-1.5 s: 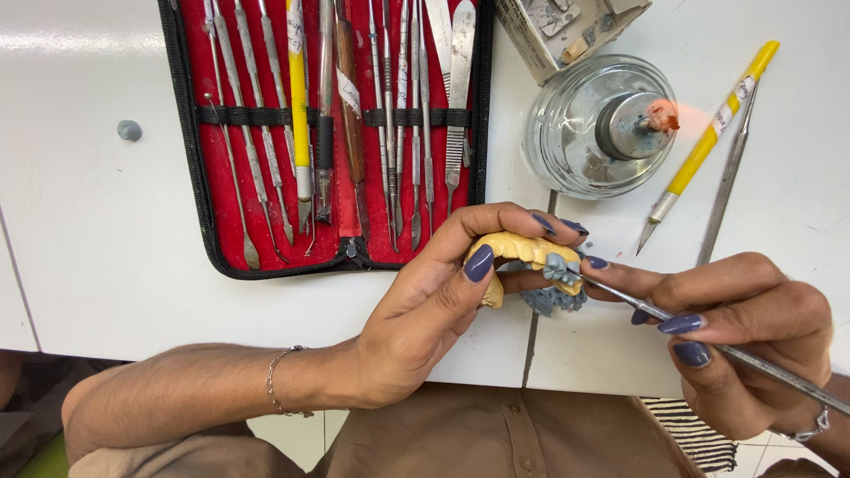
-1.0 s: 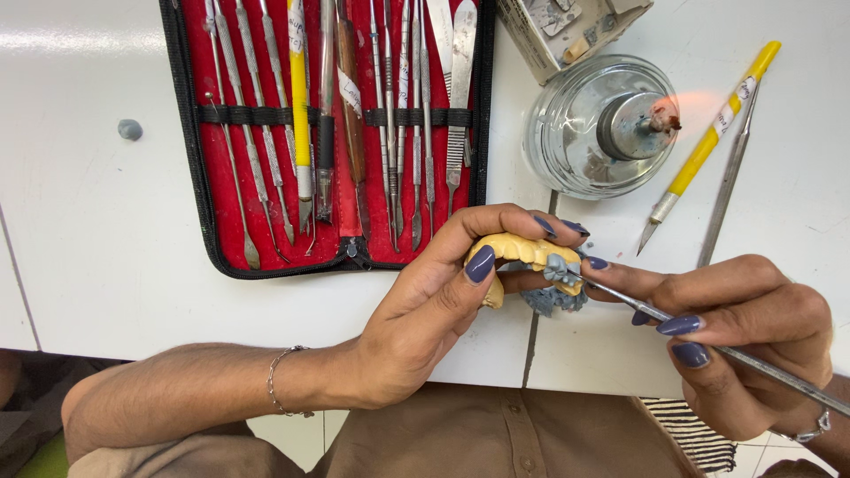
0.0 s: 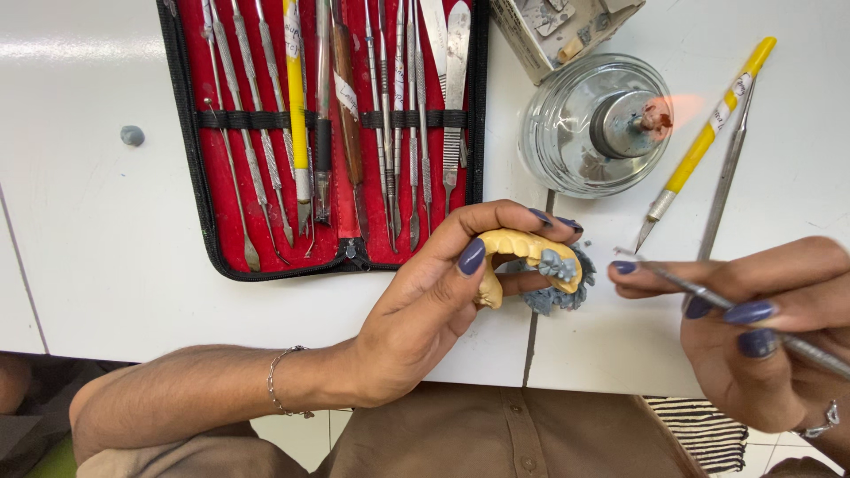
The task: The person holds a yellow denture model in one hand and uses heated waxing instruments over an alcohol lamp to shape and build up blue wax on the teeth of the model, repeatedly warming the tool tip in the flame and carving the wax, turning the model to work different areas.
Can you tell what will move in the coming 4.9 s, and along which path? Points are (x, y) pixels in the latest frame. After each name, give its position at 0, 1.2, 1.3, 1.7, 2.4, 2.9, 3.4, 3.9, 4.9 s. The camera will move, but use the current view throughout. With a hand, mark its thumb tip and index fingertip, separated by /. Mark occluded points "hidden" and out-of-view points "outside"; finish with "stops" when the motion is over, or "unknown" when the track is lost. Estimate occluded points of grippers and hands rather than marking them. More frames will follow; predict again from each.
yellow denture model with blue wax: (523, 251) (514, 252) (514, 255) (494, 268) (501, 267) (527, 293) (514, 278) (513, 267) (514, 269)
metal waxing instrument with curved tip: (764, 328) (791, 232) (791, 234) (765, 236) (766, 247) (785, 223) (780, 322) (731, 355) (719, 350)
left hand: (466, 254)/(530, 229) (469, 233)/(519, 186) (469, 229)/(519, 191) (454, 221)/(511, 201) (445, 237)/(502, 245) (475, 285)/(495, 267) (457, 268)/(504, 266) (457, 260)/(502, 256) (463, 260)/(504, 258)
right hand: (752, 324)/(741, 296) (779, 250)/(778, 218) (782, 253)/(774, 220) (742, 234)/(721, 231) (789, 254)/(754, 246) (778, 263)/(772, 226) (790, 341)/(753, 317) (736, 362)/(720, 345) (723, 348)/(707, 332)

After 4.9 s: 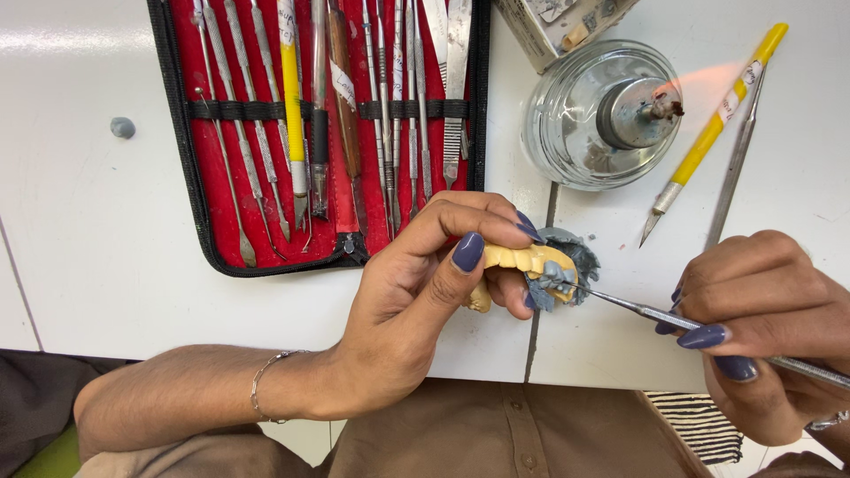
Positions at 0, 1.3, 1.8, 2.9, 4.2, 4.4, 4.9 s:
yellow denture model with blue wax: (521, 262) (519, 262) (518, 253) (505, 242) (514, 249) stops
metal waxing instrument with curved tip: (733, 345) (730, 341) (785, 316) (768, 244) (813, 209) (802, 239) (742, 324)
left hand: (468, 252)/(510, 250) (468, 252)/(510, 250) (464, 245)/(506, 240) (458, 226)/(490, 211) (471, 246)/(494, 216) stops
right hand: (737, 343)/(721, 327) (743, 343)/(726, 325) (787, 331)/(759, 306) (801, 235)/(751, 249) (814, 265)/(759, 254) (817, 288)/(760, 272) (759, 327)/(706, 315)

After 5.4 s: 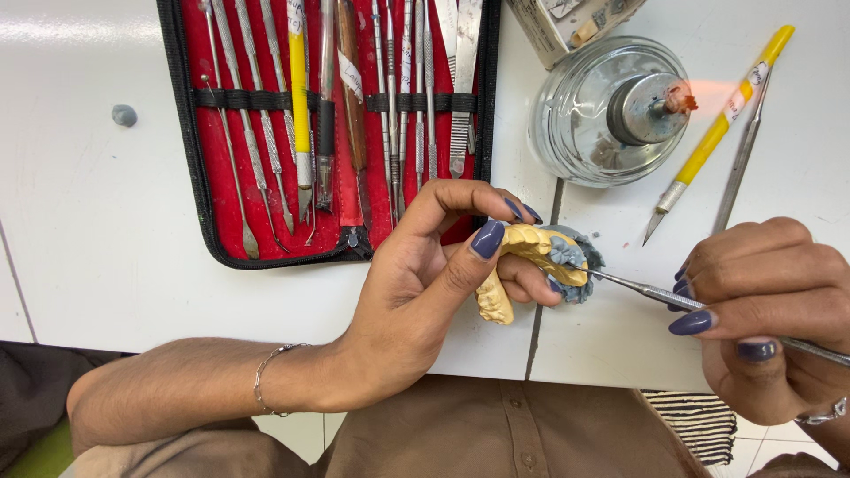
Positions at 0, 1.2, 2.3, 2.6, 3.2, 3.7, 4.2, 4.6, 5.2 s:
metal waxing instrument with curved tip: (744, 323) (787, 236) (768, 216) (810, 229) (831, 200) (835, 197) (770, 317) (755, 323) (747, 319)
left hand: (482, 245)/(506, 212) (480, 226)/(503, 216) (480, 226)/(503, 213) (480, 228)/(501, 209) (477, 228)/(496, 203) (481, 232)/(500, 203) (473, 232)/(481, 185) stops
right hand: (740, 328)/(709, 311) (817, 225)/(756, 244) (739, 213)/(704, 242) outside/(778, 265) outside/(792, 254) (840, 263)/(795, 254) (799, 334)/(743, 321) (767, 323)/(724, 315) (765, 321)/(721, 310)

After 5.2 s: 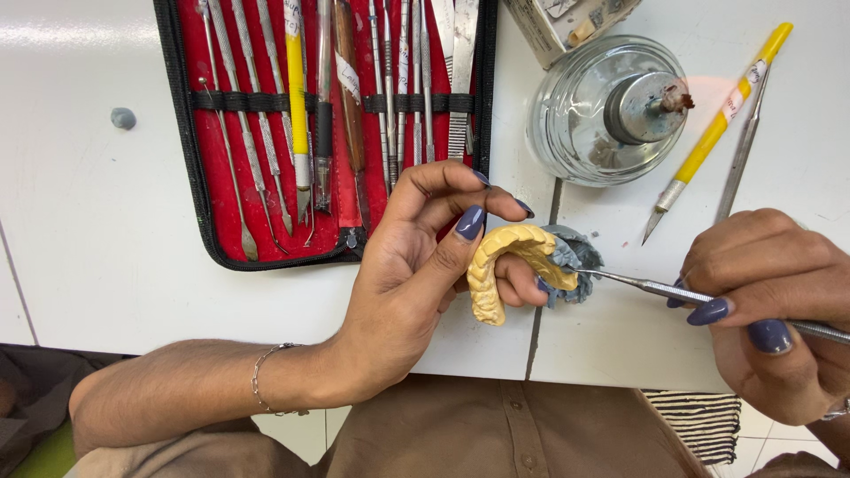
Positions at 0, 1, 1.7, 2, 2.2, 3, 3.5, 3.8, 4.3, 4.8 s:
yellow denture model with blue wax: (511, 244) (513, 247) (526, 293) (536, 308) (536, 324) (534, 308) (492, 342) (496, 337) (527, 307) (530, 296)
metal waxing instrument with curved tip: (746, 315) (755, 319) (661, 314) (650, 318) (644, 341) (676, 349) (598, 348) (611, 347) (651, 334) (762, 381)
left hand: (469, 228)/(480, 184) (469, 230)/(480, 186) (494, 249)/(520, 210) (515, 271)/(535, 237) (522, 285)/(533, 263) (510, 279)/(534, 253) (505, 305)/(528, 282) (398, 443)/(506, 255) (481, 408)/(520, 226) (476, 377)/(521, 212)
right hand: (764, 316)/(720, 306) (785, 326)/(738, 317) (581, 386)/(665, 354) (585, 383)/(659, 366) (585, 394)/(665, 380) (629, 410)/(614, 356) (529, 367)/(527, 362) (513, 348)/(530, 345) (569, 335)/(593, 349) (727, 384)/(736, 325)

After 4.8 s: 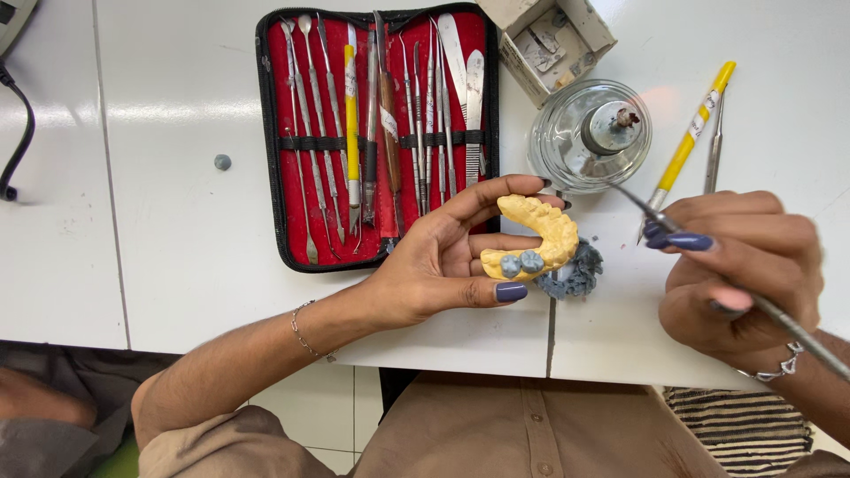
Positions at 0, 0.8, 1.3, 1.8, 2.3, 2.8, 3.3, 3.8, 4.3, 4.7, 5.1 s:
yellow denture model with blue wax: (547, 236) (540, 240) (511, 238) (505, 253) (528, 265) (525, 291) (528, 279) (522, 265) (528, 259) (527, 258) (536, 251)
metal waxing instrument with curved tip: (730, 279) (779, 164) (780, 154) (789, 151) (765, 151) (767, 152) (777, 148) (728, 164) (709, 150) (703, 152) (772, 130)
left hand: (510, 298)/(537, 179) (511, 275)/(526, 190) (511, 277)/(528, 215) (506, 270)/(515, 230) (497, 269)/(493, 229) (498, 279)/(536, 226) (502, 269)/(552, 238) (501, 252)/(538, 218) (507, 249)/(538, 216) (503, 248)/(538, 215) (510, 279)/(531, 218)
right hand: (705, 286)/(706, 241) (796, 194)/(755, 179) (808, 189)/(764, 184) (815, 177)/(767, 180) (799, 169)/(750, 180) (801, 169)/(749, 183) (810, 164)/(757, 186) (726, 145)/(694, 199) (661, 155)/(647, 196) (655, 159)/(643, 197) (769, 154)/(723, 190)

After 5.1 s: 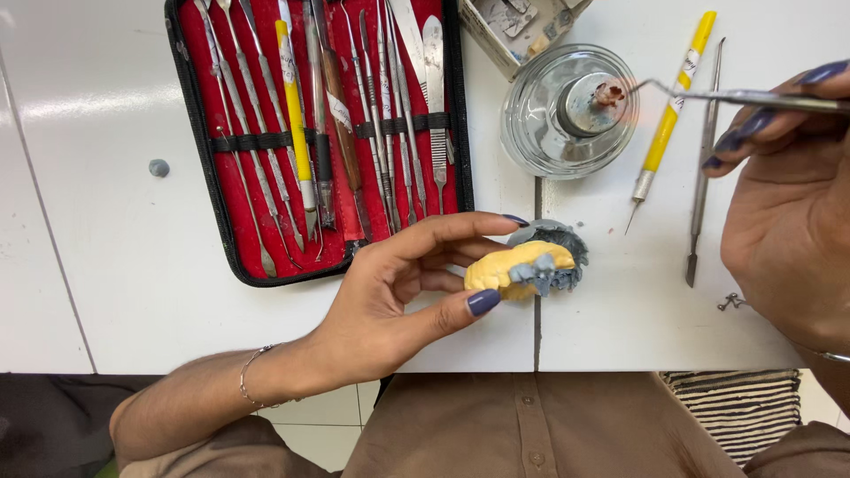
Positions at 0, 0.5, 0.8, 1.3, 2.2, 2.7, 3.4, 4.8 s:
yellow denture model with blue wax: (511, 267) (499, 248) (499, 245) stops
metal waxing instrument with curved tip: (797, 102) (775, 110) (741, 254) (715, 259) (721, 252) (773, 113) (742, 133) (770, 159)
left hand: (482, 304)/(505, 225) (478, 297)/(470, 202) (476, 289)/(464, 200) (476, 288)/(463, 195) (474, 288)/(462, 202) (472, 291)/(458, 218) (467, 282)/(466, 208) (472, 284)/(471, 216)
right hand: (792, 134)/(732, 177) (800, 166)/(735, 173) (791, 240)/(722, 233) (767, 262)/(691, 261) (747, 244)/(701, 248) (801, 166)/(730, 198) (731, 101)/(690, 168) (784, 139)/(729, 185)

